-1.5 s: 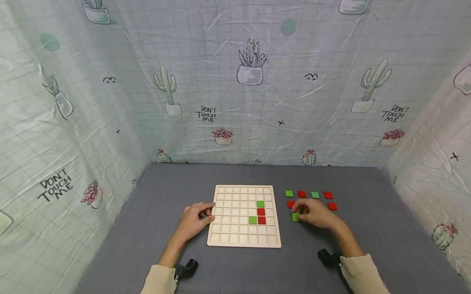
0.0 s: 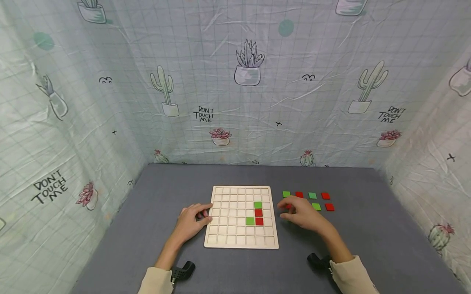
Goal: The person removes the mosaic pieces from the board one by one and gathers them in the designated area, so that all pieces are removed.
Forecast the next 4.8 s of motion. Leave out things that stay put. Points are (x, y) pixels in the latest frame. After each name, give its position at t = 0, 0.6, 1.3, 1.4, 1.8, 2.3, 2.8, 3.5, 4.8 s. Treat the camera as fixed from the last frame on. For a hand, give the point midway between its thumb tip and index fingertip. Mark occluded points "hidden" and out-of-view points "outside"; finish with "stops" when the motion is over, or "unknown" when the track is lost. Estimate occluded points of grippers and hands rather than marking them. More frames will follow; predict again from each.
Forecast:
green square mosaic tile: (250, 221) (250, 221) (250, 221) (249, 221) (249, 220) (250, 221) (271, 217) (299, 215) (305, 216)
right hand: (278, 213) (251, 216) (247, 222) (247, 222) (247, 221) (249, 219) (270, 214) (299, 213) (305, 217)

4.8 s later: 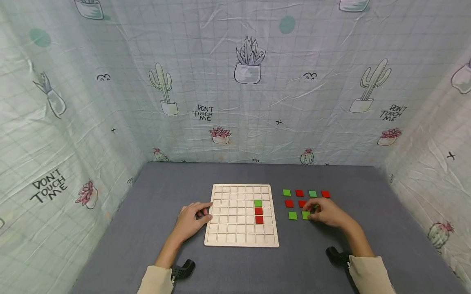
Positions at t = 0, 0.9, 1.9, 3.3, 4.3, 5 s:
green square mosaic tile: (258, 203) (258, 203) (258, 203) (258, 204) (258, 203) (278, 204)
right hand: (305, 216) (305, 215) (285, 211) (256, 205) (257, 201) (277, 204)

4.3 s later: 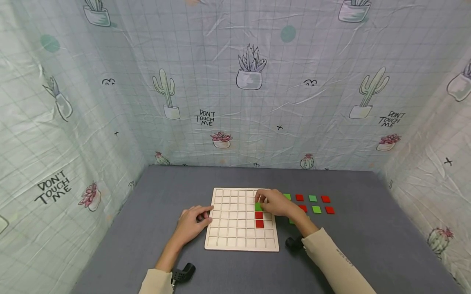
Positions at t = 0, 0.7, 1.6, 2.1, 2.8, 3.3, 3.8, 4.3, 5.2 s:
green square mosaic tile: (258, 207) (278, 208) (315, 215) (319, 219) stops
right hand: (257, 204) (277, 207) (315, 212) (320, 216) (319, 219) (318, 221) (320, 222) (318, 220) (276, 209)

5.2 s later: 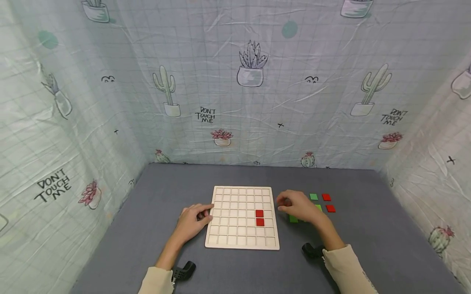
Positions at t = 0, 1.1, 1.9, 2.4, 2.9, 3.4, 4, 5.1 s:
red square mosaic tile: (259, 213) (258, 213) (259, 213) (269, 208) (296, 210) (324, 212) (333, 219) (335, 220)
right hand: (276, 207) (257, 214) (257, 212) (267, 206) (295, 207) (321, 210) (332, 218) (332, 223)

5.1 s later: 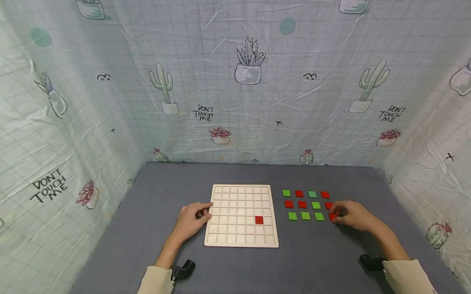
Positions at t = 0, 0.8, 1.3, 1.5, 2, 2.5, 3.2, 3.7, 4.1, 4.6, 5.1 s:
red square mosaic tile: (259, 220) (259, 220) (259, 220) (259, 220) (259, 220) (259, 220) (259, 220) (259, 220) (263, 220) (280, 224) (294, 230)
right hand: (331, 220) (316, 211) (285, 206) (274, 208) (258, 216) (258, 220) (258, 221) (258, 218) (261, 218) (279, 223) (293, 228)

